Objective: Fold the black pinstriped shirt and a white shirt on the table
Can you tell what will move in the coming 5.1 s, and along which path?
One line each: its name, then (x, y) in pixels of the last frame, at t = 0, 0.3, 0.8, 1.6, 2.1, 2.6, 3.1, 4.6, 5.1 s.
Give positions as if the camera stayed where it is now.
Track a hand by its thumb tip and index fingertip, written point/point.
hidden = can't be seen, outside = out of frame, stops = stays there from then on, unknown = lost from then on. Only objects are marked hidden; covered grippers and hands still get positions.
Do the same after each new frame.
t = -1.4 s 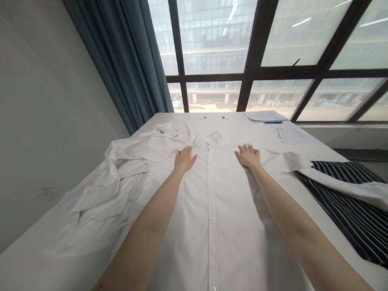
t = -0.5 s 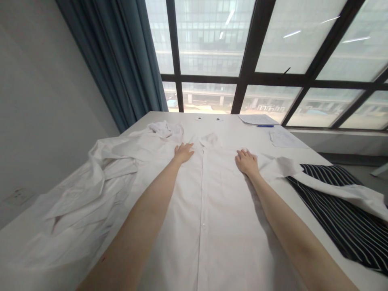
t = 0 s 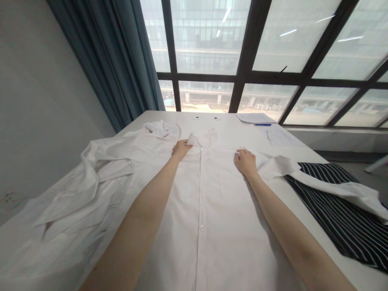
left hand: (191, 145)/(192, 142) (187, 152)/(193, 150) (188, 153)/(189, 144) (197, 158)/(196, 150) (194, 156)/(196, 148) (196, 158)/(199, 152) (188, 154)/(189, 145) (201, 160)/(198, 151) (199, 158)/(201, 150)
right hand: (239, 156)/(237, 151) (227, 151)/(227, 145) (221, 158)/(216, 150) (218, 160)/(215, 152) (219, 158)/(216, 151) (218, 159)/(214, 153) (220, 159)/(216, 153) (216, 160)/(215, 152) (216, 160)/(211, 152)

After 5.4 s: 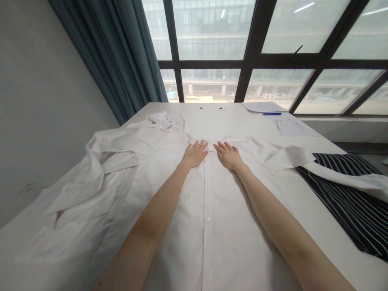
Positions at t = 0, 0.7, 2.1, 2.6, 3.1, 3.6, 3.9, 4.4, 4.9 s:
left hand: (207, 152)/(208, 143) (190, 148)/(185, 140) (179, 171)/(178, 163) (178, 210)/(179, 190) (153, 230)/(159, 208) (155, 242)/(165, 218) (171, 268)/(181, 237) outside/(201, 259) (149, 261)/(157, 227)
right hand: (218, 152)/(214, 145) (239, 149)/(241, 142) (256, 170)/(256, 161) (255, 217)/(249, 194) (290, 224)/(284, 203) (293, 225)/(285, 206) (291, 229)/(283, 208) outside/(245, 257) (304, 269)/(292, 236)

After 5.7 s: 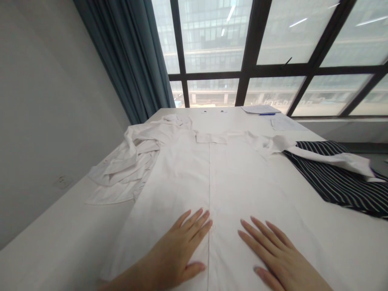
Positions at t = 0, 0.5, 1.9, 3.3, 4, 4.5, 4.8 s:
left hand: (201, 266)/(214, 225) (164, 237)/(170, 210) (180, 159)/(177, 154) (187, 151)/(183, 145) (194, 196)/(196, 180) (194, 195)/(196, 180) (209, 245)/(219, 213)
right hand: (255, 268)/(240, 235) (297, 257)/(284, 228) (247, 172)/(244, 163) (247, 154)/(248, 148) (241, 205)/(234, 188) outside/(212, 276) (238, 242)/(223, 219)

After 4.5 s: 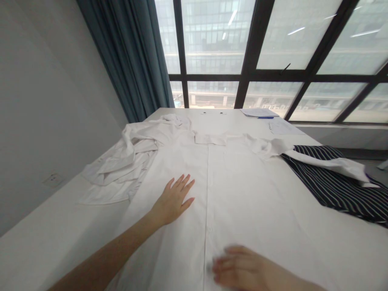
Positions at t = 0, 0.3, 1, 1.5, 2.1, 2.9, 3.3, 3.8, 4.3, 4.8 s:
left hand: (192, 197)/(194, 181) (206, 249)/(217, 216) (167, 243)/(177, 218) (203, 202)/(211, 190) (201, 165)/(207, 160) (214, 227)/(217, 203) (197, 173)/(200, 171) (183, 194)/(188, 181) (181, 199)/(188, 191) (162, 182)/(168, 191)
right hand: outside/(209, 283) (236, 246)/(221, 222) (296, 215)/(286, 197) (345, 171)/(342, 168) (251, 182)/(241, 173) (243, 180)/(237, 171) (245, 159)/(244, 153) (263, 159)/(265, 150) (235, 170)/(228, 164) (249, 165)/(242, 160)

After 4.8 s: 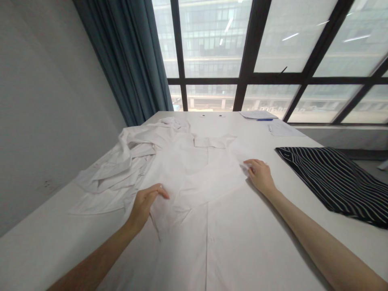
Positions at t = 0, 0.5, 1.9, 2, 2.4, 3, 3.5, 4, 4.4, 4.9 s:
left hand: (159, 189)/(166, 199) (170, 193)/(173, 182) (181, 222)/(183, 220) (180, 221)/(183, 219) (182, 219)/(189, 221) (172, 194)/(175, 189) (184, 219)/(195, 210) (187, 233)/(204, 218) (178, 209)/(190, 198) (172, 198)/(169, 200)
right hand: (250, 168)/(243, 163) (257, 163)/(257, 156) (229, 186)/(222, 185) (228, 186)/(222, 185) (232, 182)/(228, 187) (230, 180)/(224, 176) (230, 183)/(220, 176) (223, 188)/(210, 181) (215, 163)/(207, 160) (212, 162)/(209, 160)

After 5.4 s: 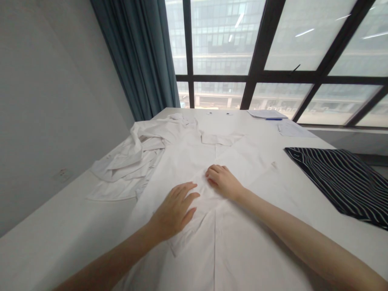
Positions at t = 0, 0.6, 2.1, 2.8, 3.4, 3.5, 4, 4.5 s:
left hand: (190, 204)/(197, 196) (190, 203)/(200, 197) (188, 205)/(206, 199) (192, 206)/(207, 199) (195, 217)/(208, 203) stops
right hand: (211, 178)/(208, 176) (214, 186)/(207, 187) (226, 176)/(216, 171) (218, 190)/(205, 189) (222, 177)/(213, 170) (221, 177)/(215, 167) (230, 157)/(229, 150) (237, 148)/(238, 143)

